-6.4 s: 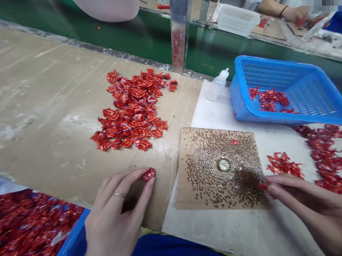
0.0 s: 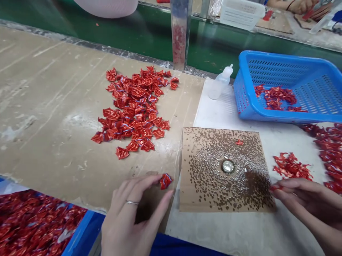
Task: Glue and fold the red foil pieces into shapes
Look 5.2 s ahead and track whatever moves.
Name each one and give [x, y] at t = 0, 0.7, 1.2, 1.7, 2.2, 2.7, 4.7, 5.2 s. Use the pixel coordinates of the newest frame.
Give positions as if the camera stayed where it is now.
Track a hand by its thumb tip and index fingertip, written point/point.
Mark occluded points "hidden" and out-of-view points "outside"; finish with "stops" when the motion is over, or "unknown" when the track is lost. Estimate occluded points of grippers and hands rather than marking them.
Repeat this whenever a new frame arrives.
red foil piece with blue stripe: [166, 181] [170, 177] [198, 186] [230, 196] [234, 196] [238, 197] [307, 155] [307, 155]
small red foil piece: hidden [233, 166] [248, 174] [264, 178] [282, 199] [254, 199] hidden hidden
red foil piece with blue stripe: hidden hidden hidden hidden hidden hidden [144, 171] [154, 181]
left hand: [165, 190]/[160, 179] [164, 184]/[170, 175] unknown

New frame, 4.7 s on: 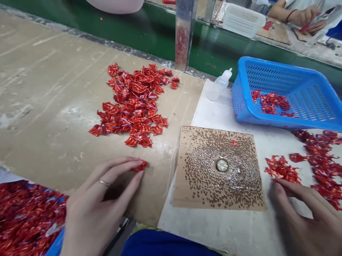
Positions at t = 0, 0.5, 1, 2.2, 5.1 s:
red foil piece with blue stripe: [140, 166] [150, 176] [152, 178] [169, 185] [270, 142]
small red foil piece: hidden [277, 182] hidden [249, 182] hidden
left hand: [136, 172]/[141, 164] [137, 180]/[149, 176] [147, 180]/[151, 169] [164, 194]/[164, 182] [130, 152]/[129, 145]

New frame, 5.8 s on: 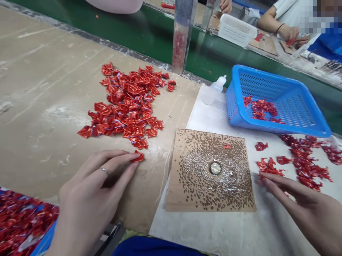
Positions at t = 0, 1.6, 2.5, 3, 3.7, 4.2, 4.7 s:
red foil piece with blue stripe: [138, 157] [142, 166] hidden hidden [179, 186] [212, 193] [214, 193]
small red foil piece: [262, 177] hidden [260, 180] [220, 169] [230, 178] [240, 186] [247, 201]
left hand: [134, 162]/[138, 156] [128, 169]/[139, 160] unknown
right hand: [263, 183]/[259, 178] [258, 179]/[254, 177] [263, 183]/[260, 180] [227, 169]/[220, 166] [229, 176]/[228, 171] [245, 187]/[249, 184] [251, 202]/[258, 203]

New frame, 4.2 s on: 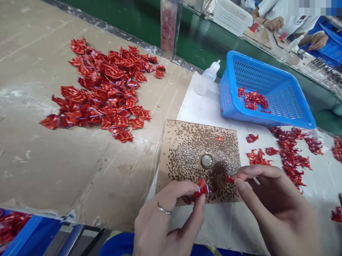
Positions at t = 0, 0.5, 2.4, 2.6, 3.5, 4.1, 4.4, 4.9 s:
small red foil piece: [230, 179] [236, 193] hidden hidden hidden hidden hidden hidden
red foil piece with blue stripe: hidden hidden hidden hidden [142, 165] [149, 155] [155, 163] [166, 174]
small red foil piece: hidden hidden hidden hidden [254, 174] [221, 161] [211, 162] [219, 165]
right hand: [235, 179]/[239, 177] [240, 194]/[248, 195] [264, 153]/[256, 154] [266, 150]/[258, 154] [257, 178]/[252, 173] [226, 161]/[220, 156] [217, 160]/[208, 158] [218, 164]/[217, 158]

